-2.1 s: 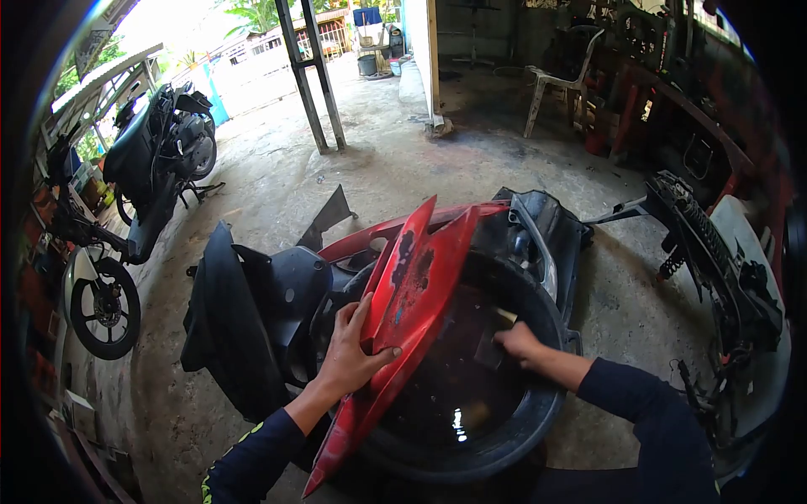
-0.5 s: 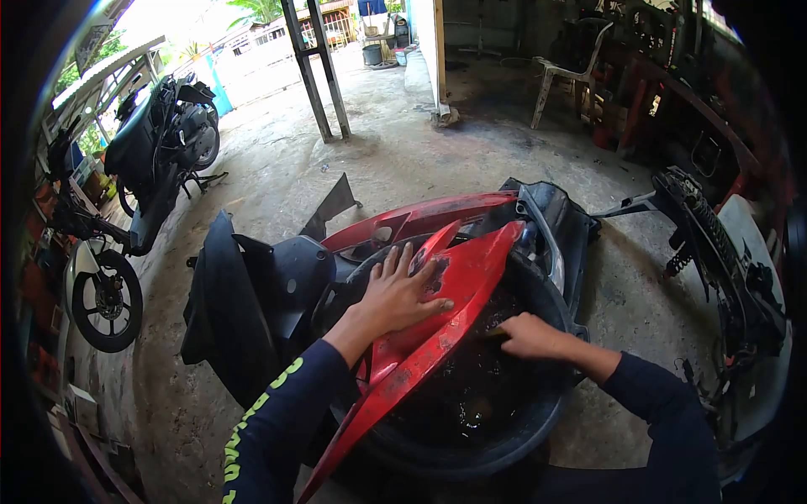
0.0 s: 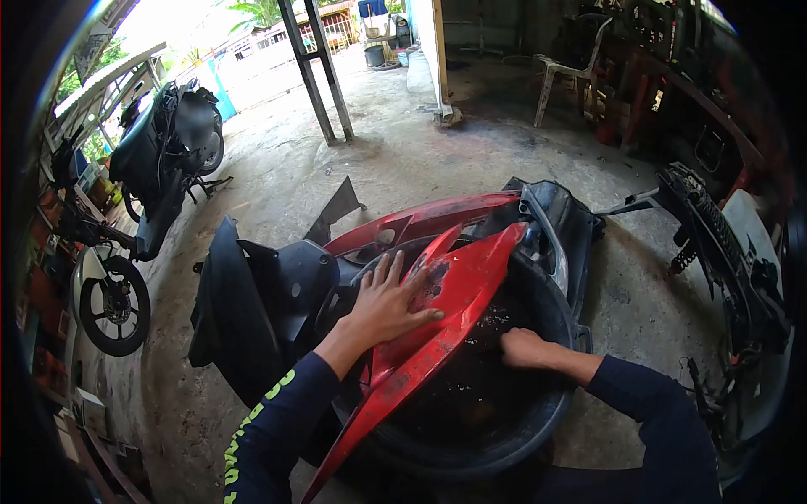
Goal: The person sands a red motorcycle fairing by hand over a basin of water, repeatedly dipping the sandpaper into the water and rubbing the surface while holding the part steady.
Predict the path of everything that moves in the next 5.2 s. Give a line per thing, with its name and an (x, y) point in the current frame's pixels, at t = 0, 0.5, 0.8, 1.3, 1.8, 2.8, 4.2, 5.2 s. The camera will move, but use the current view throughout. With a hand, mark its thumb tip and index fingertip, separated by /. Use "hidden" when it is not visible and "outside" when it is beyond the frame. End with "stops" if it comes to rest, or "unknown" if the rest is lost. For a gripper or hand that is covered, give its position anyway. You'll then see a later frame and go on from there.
red motorcycle fairing with worn paint: (429, 323) (429, 322) (430, 321) (428, 322) (431, 324) (427, 328) (429, 341) (425, 329)
small piece of dark sandpaper: hidden hidden hidden hidden (511, 278) (451, 302) (454, 302) (439, 284)
left hand: (440, 315)/(424, 263) (433, 340)/(414, 283) (454, 295)/(436, 256) (431, 271)/(419, 269) (424, 291)/(411, 272) (438, 293)/(442, 289) (442, 269)/(433, 277) (414, 354)/(393, 332)
right hand: (507, 356)/(508, 348) (507, 356)/(507, 349) (504, 355)/(501, 349) (483, 358)/(472, 352) (513, 278)/(499, 265) (474, 329)/(442, 291) (453, 283)/(449, 287) (439, 286)/(430, 275)

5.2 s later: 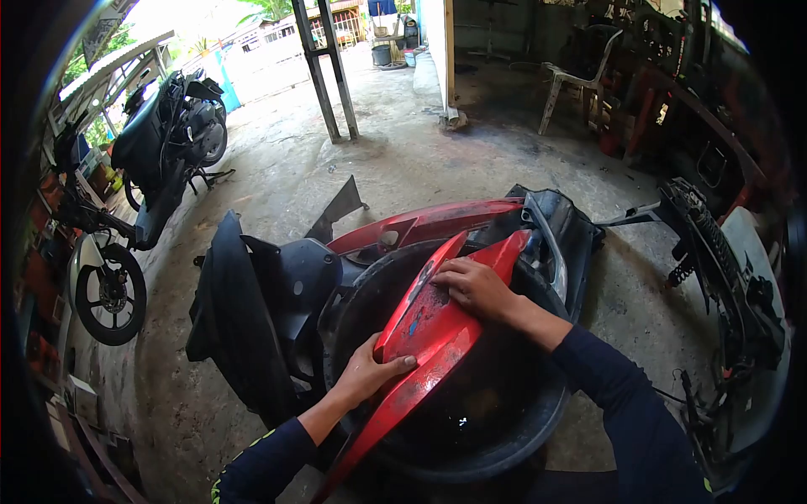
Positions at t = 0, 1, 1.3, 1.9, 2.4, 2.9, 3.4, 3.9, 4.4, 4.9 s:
small piece of dark sandpaper: (443, 289) hidden hidden hidden hidden hidden (440, 305) (445, 286) (449, 267) (455, 281)
left hand: (416, 358)/(395, 334) (420, 360)/(407, 336) (422, 358)/(404, 332) (423, 357)/(404, 330) (424, 356)/(403, 331) (426, 358)/(408, 332) (426, 358)/(407, 330) (428, 356)/(407, 329) stops
right hand: (442, 291)/(435, 279) (453, 288)/(445, 282) (455, 273)/(451, 269) (455, 288)/(444, 276) (453, 281)/(443, 272) (444, 314)/(433, 305) (436, 335)/(424, 327) (445, 300)/(437, 293) (455, 285)/(447, 273) (466, 296)/(452, 280)

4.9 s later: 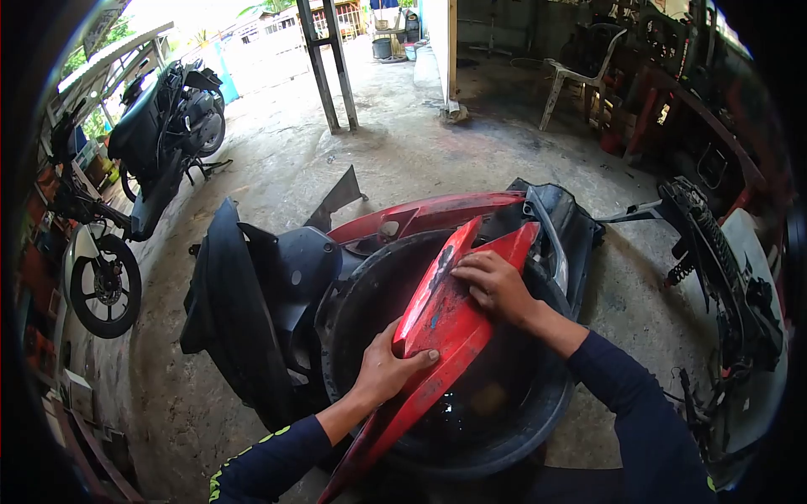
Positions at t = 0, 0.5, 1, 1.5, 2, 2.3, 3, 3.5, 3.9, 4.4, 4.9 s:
small piece of dark sandpaper: (459, 272) (462, 272) (457, 284) (459, 274) (458, 281) (457, 286) (473, 258) hidden hidden hidden hidden
right hand: (470, 288)/(456, 271) (456, 308)/(443, 294) (450, 305)/(442, 290) (456, 302)/(449, 289) (462, 284)/(455, 270) (456, 297)/(448, 282) (468, 281)/(460, 257) (462, 308)/(441, 291) (453, 306)/(438, 291) (461, 283)/(449, 271) (443, 328)/(426, 317)

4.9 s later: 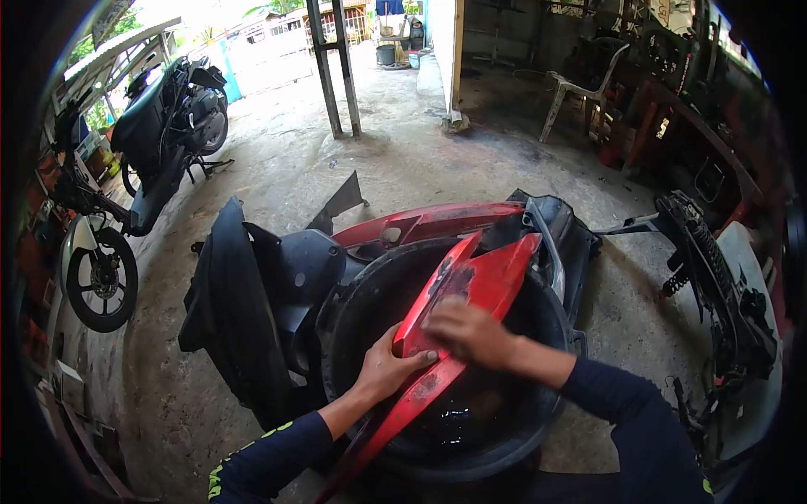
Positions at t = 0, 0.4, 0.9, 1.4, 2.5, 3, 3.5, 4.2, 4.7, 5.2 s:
small piece of dark sandpaper: hidden (456, 280) (458, 300) (460, 322) hidden (446, 324) (444, 328) (442, 332) hidden hidden
left hand: (437, 353)/(412, 321) (440, 354)/(412, 322) (439, 352)/(415, 322) (438, 351)/(418, 322) (437, 392)/(414, 347) stops
right hand: (445, 333)/(428, 321) (462, 297)/(449, 282) (453, 318)/(441, 303) (445, 353)/(432, 340) (458, 331)/(441, 318) (445, 350)/(430, 336) (467, 312)/(462, 300) (447, 354)/(432, 339) (452, 321)/(446, 315) (466, 300)/(461, 292)

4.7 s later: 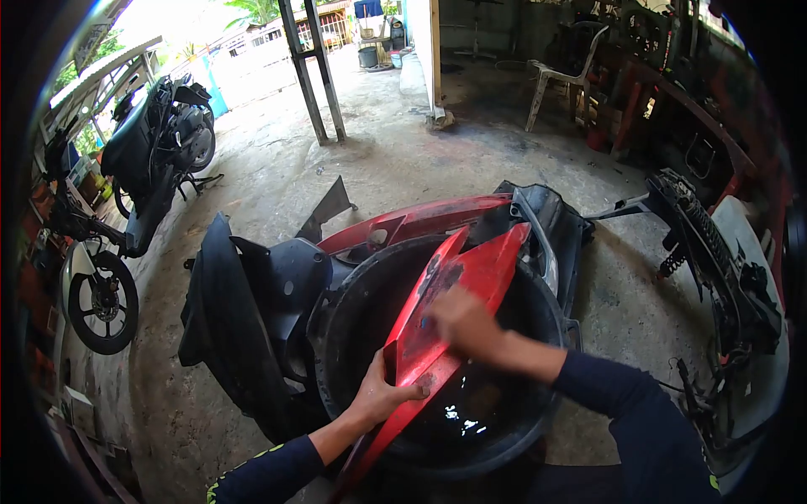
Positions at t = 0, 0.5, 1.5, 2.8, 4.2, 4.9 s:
right hand: (439, 318)/(432, 313) (452, 296)/(446, 289) (447, 322)/(443, 298) (456, 301)/(455, 277) (436, 321)/(421, 306) (425, 338)/(411, 323)

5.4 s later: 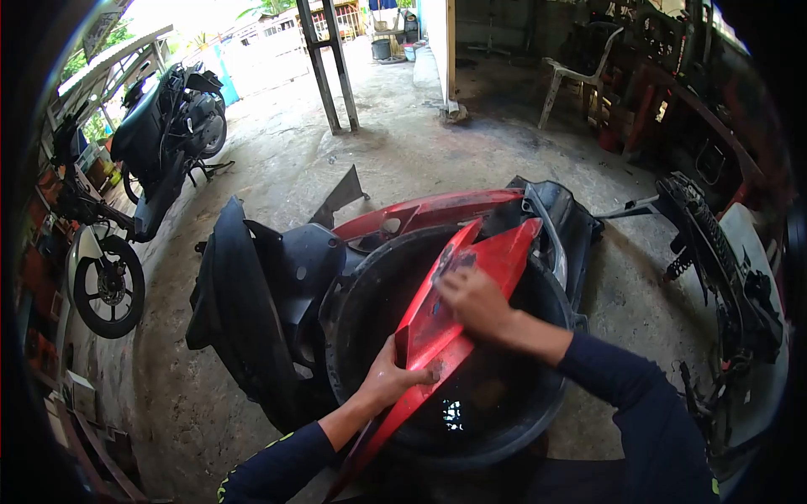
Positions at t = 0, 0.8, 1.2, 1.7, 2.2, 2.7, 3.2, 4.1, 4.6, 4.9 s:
small piece of dark sandpaper: (449, 276) (465, 278) (462, 273) (458, 267) (449, 304) (437, 345) (457, 315) (484, 268) hidden hidden
right hand: (449, 301)/(437, 283) (462, 292)/(462, 285) (437, 335)/(425, 321) (454, 299)/(445, 284) (450, 321)/(434, 306) (441, 358)/(427, 347) (480, 297)/(471, 283) (480, 290)/(480, 280) (464, 322)/(454, 311) (462, 318)/(454, 306)

